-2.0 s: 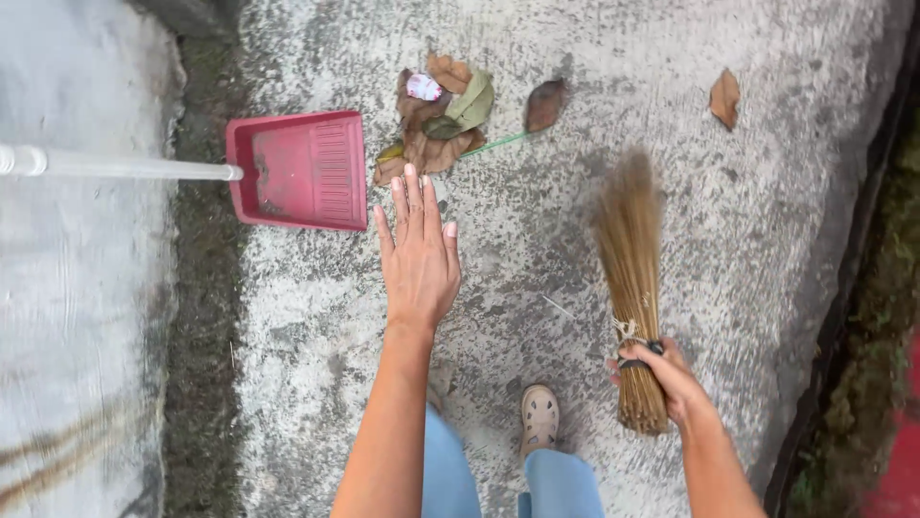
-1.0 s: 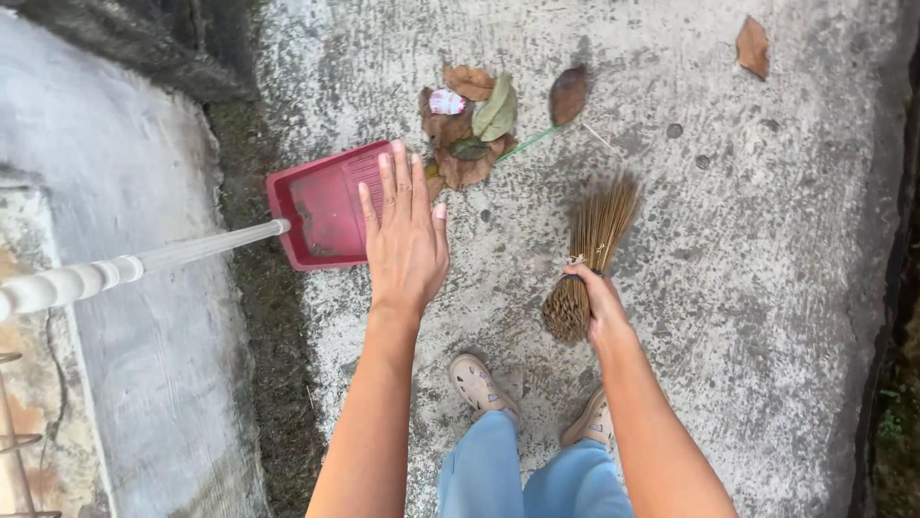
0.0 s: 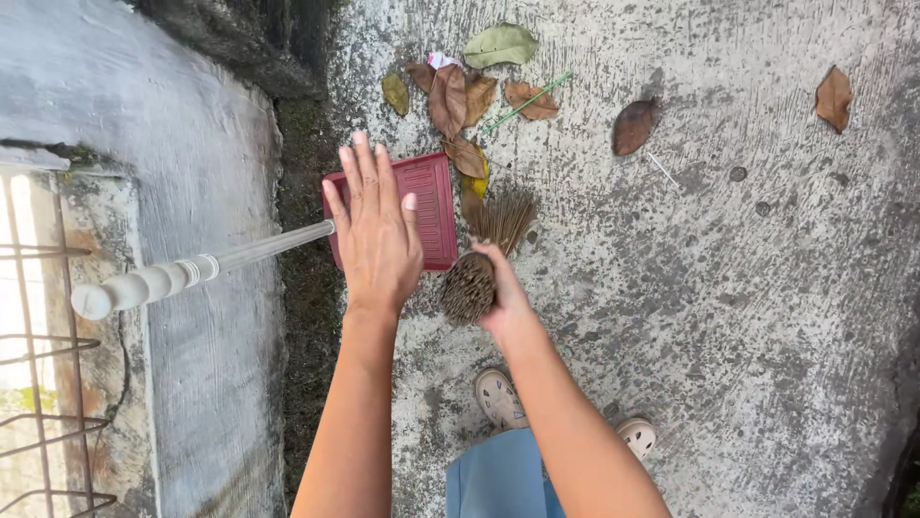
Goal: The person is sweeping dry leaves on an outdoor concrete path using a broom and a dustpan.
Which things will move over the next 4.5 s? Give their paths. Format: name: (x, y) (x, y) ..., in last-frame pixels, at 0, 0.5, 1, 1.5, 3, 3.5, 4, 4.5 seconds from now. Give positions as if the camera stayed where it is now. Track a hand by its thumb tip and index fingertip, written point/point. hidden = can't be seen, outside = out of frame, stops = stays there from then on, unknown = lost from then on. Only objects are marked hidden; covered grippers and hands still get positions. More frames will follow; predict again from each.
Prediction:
stick broom: (486, 256) (663, 235) (629, 175) (717, 223) (684, 85) (550, 153) (482, 168) (489, 146)
dark brown oval leaf: (634, 127) (634, 127) (598, 60) outside stops
large brown dry leaf: (448, 99) (448, 99) (448, 99) (448, 99) (448, 99) (436, 72) hidden hidden
narrow tan leaf: (530, 99) (530, 99) (530, 99) (530, 99) (566, 8) (573, 26) stops
green straw: (526, 102) (526, 102) (526, 102) (526, 102) (526, 102) (449, 118) hidden hidden
left hand: (408, 193)/(376, 147) (499, 175)/(475, 124) (599, 134)/(575, 81) (686, 94)/(662, 39) (591, 116)/(555, 73) (441, 192)/(397, 163) (275, 271)/(201, 321) (262, 231)/(184, 268)
right hand: (476, 247)/(466, 257) (648, 251)/(634, 251) (613, 208)/(620, 194) (683, 244)/(706, 240) (686, 170)/(688, 131) (575, 234)/(582, 186) (522, 252)/(534, 191) (542, 215)/(549, 158)

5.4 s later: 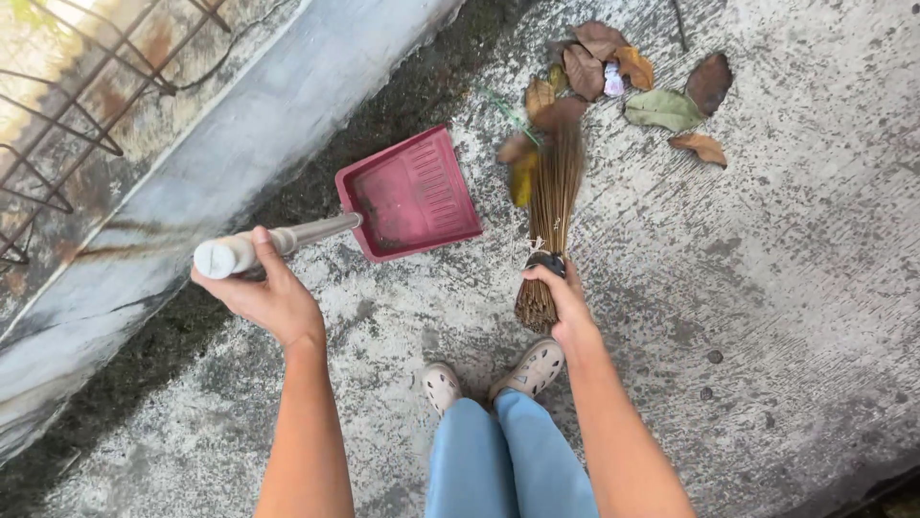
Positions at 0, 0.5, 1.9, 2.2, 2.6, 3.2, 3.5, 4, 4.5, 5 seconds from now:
stick broom: (551, 230) (529, 287) (684, 226) (783, 217) (665, 185) (735, 172) (714, 144) (734, 54) (863, 38) (791, 60)
pink long-handled dustpan: (410, 194) (396, 209) (389, 211) stops
dark brown oval leaf: (709, 82) (709, 82) (709, 82) (709, 82) (709, 82) (684, 94) hidden hidden hidden hidden
pale green leaf: (663, 109) (663, 109) (663, 109) (663, 109) (598, 107) (503, 156) stops
yellow leaf: (522, 180) (461, 155) stops
large brown dry leaf: (582, 69) (582, 69) (582, 69) (582, 69) (582, 69) (582, 69) (579, 37) (551, 59) (528, 77) (528, 77)
crumpled white paper: (614, 79) (614, 79) (614, 79) (614, 79) (617, 74) hidden hidden hidden (537, 118) (537, 118)
green straw: (513, 118) (582, 182) (477, 83) stops
left hand: (255, 230)/(216, 241) (236, 280)/(203, 288) (586, 182)/(577, 117) (680, 130)/(683, 60) (744, 97)/(745, 31) (813, 41)/outside outside outside outside outside
right hand: (530, 277)/(550, 259) (505, 305)/(511, 302) (646, 309)/(673, 287) (726, 252)/(740, 248) (654, 256)/(656, 233) (698, 227)/(724, 204) (717, 218)/(727, 173) (722, 138)/(741, 96) (837, 115)/(863, 92) (799, 131)/(812, 96)

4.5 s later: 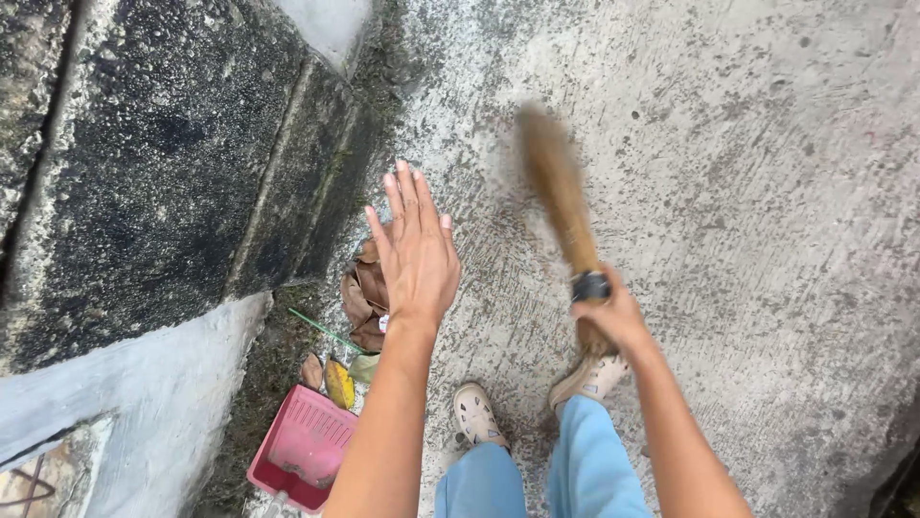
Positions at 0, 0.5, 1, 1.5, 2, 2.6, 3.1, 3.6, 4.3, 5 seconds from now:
stick broom: (571, 230) (525, 267) (712, 154) (590, 187) (738, 55) outside outside outside outside outside
left hand: (443, 218)/(412, 171) (508, 173)/(478, 126) (570, 121)/(538, 73) (623, 83)/(595, 29) outside outside outside outside outside outside
right hand: (575, 312)/(599, 264) (553, 336)/(561, 281) (680, 224)/(704, 201) (625, 264)/(604, 224) (714, 130)/(739, 99) outside outside outside outside (640, 44)/outside

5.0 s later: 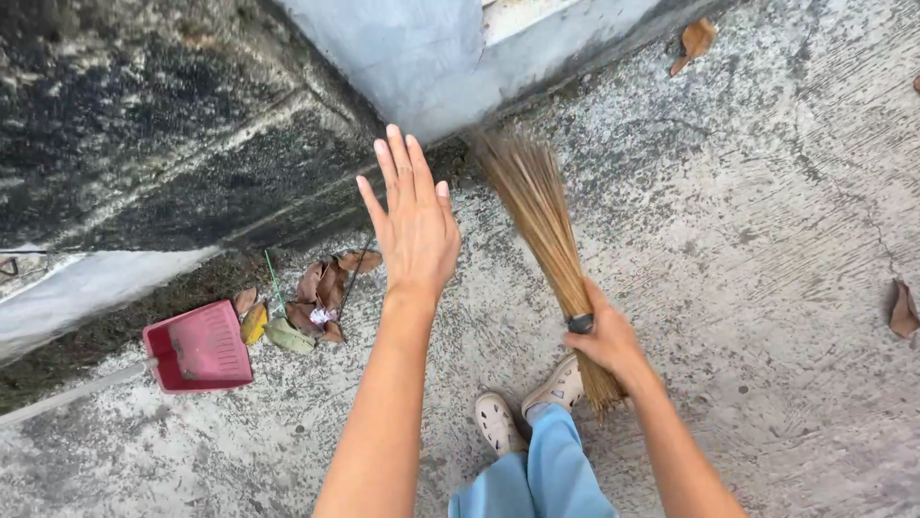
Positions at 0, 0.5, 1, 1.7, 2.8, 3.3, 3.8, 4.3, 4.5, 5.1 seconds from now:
stick broom: (553, 259) (515, 321) (745, 319) (831, 316) outside outside outside outside outside outside
curled reddish-brown leaf: (903, 309) (903, 309) (903, 309) (787, 233) (603, 115) (603, 115) (603, 115) (603, 115) (603, 115) hidden
dark green leaf: hidden hidden hidden hidden outside outside outside (919, 23) stops
left hand: (440, 190)/(407, 142) (478, 233)/(457, 186) (688, 283)/(688, 235) outside outside outside outside outside outside outside
right hand: (570, 341)/(593, 275) (511, 369)/(520, 331) (711, 382)/(737, 356) (811, 369)/(825, 347) (918, 205)/outside outside outside outside outside outside

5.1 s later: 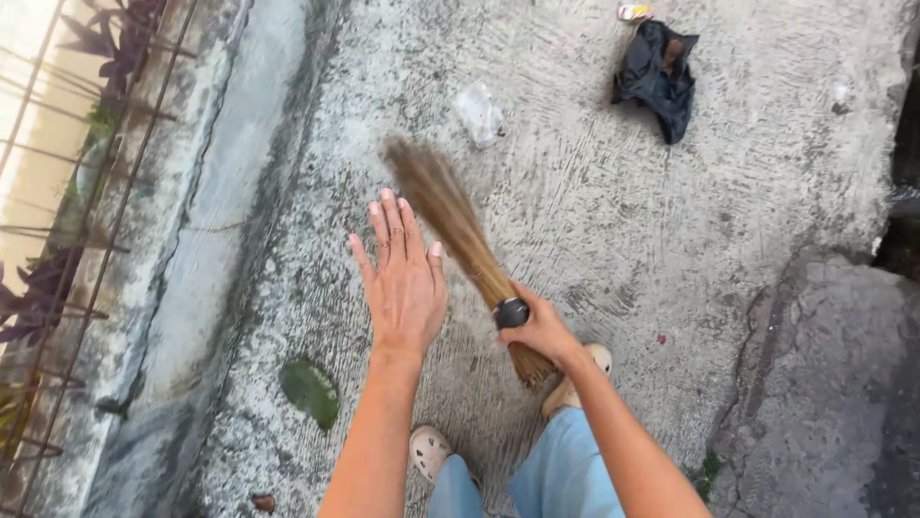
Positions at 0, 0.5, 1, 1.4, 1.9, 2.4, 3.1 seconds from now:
stick broom: (474, 259) (736, 96) (545, 161) (584, 89) (596, 67) outside (437, 98)
black plastic bag: (657, 76) (656, 77) (487, 131) (338, 271) stops
clear plastic scrap: (479, 114) (479, 114) (433, 125) (301, 196) stops
small colorful wrapper: (634, 11) (634, 11) (634, 11) (634, 11) outside outside outside
yellow-brown leaf: hidden hidden hidden outside outside outside (334, 60)
left hand: (434, 243)/(400, 198) (559, 118)/(528, 78) (539, 86)/(503, 50) (522, 34)/(485, 2) outside outside (346, 27)/(297, 24)
right hand: (502, 338)/(510, 281) (713, 158)/(727, 140) (555, 228)/(560, 197) (609, 155)/(618, 115) (604, 119)/(611, 102) outside (489, 133)/(469, 96)

